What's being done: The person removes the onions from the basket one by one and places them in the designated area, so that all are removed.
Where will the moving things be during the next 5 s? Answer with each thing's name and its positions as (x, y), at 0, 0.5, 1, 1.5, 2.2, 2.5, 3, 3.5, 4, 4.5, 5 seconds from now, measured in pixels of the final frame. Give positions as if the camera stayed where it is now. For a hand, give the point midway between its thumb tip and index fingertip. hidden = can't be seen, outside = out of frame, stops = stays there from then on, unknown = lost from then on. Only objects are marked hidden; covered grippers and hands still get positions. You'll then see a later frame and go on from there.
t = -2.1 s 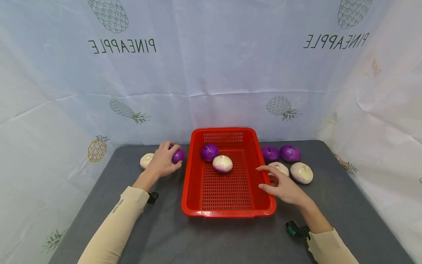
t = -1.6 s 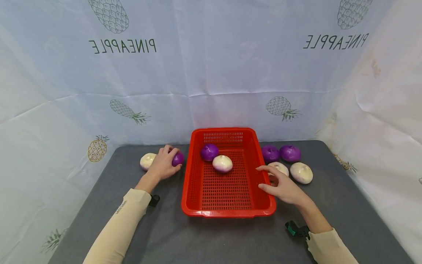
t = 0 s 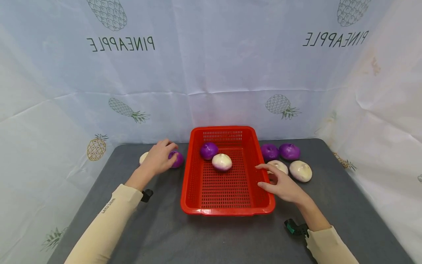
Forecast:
white onion: (222, 162) (222, 162) (222, 162) (222, 162) (222, 162) (222, 162) (222, 162) (223, 163) (224, 163) (221, 156) (217, 151)
left hand: (175, 154) (178, 149) (189, 146) (206, 145) (224, 147) (228, 150) (233, 159) (231, 164) (233, 166) (229, 162) (223, 156)

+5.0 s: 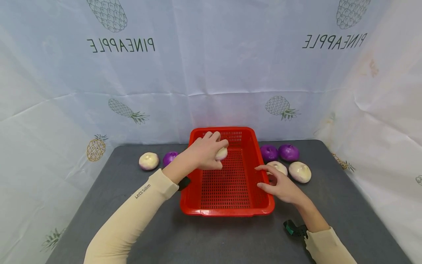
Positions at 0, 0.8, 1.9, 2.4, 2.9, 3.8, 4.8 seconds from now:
white onion: (217, 152) (188, 147) (172, 167) (172, 174) (172, 177) stops
left hand: (222, 157) (192, 151) (177, 169) (176, 177) (176, 180) (174, 167) (197, 141)

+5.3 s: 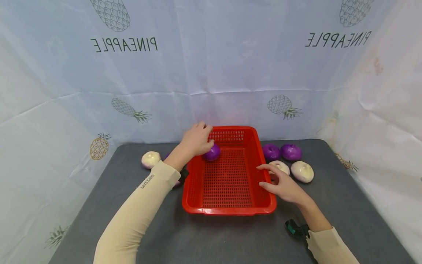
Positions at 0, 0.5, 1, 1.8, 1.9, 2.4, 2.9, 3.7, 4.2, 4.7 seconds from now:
purple onion: (211, 152) (211, 152) (212, 151) (213, 151) (214, 150) (216, 149) (216, 152) (204, 150) (182, 151) (163, 152)
left hand: (212, 135) (218, 138) (219, 145) (222, 150) (222, 151) (225, 150) (225, 156) (208, 154) (187, 155) (168, 157)

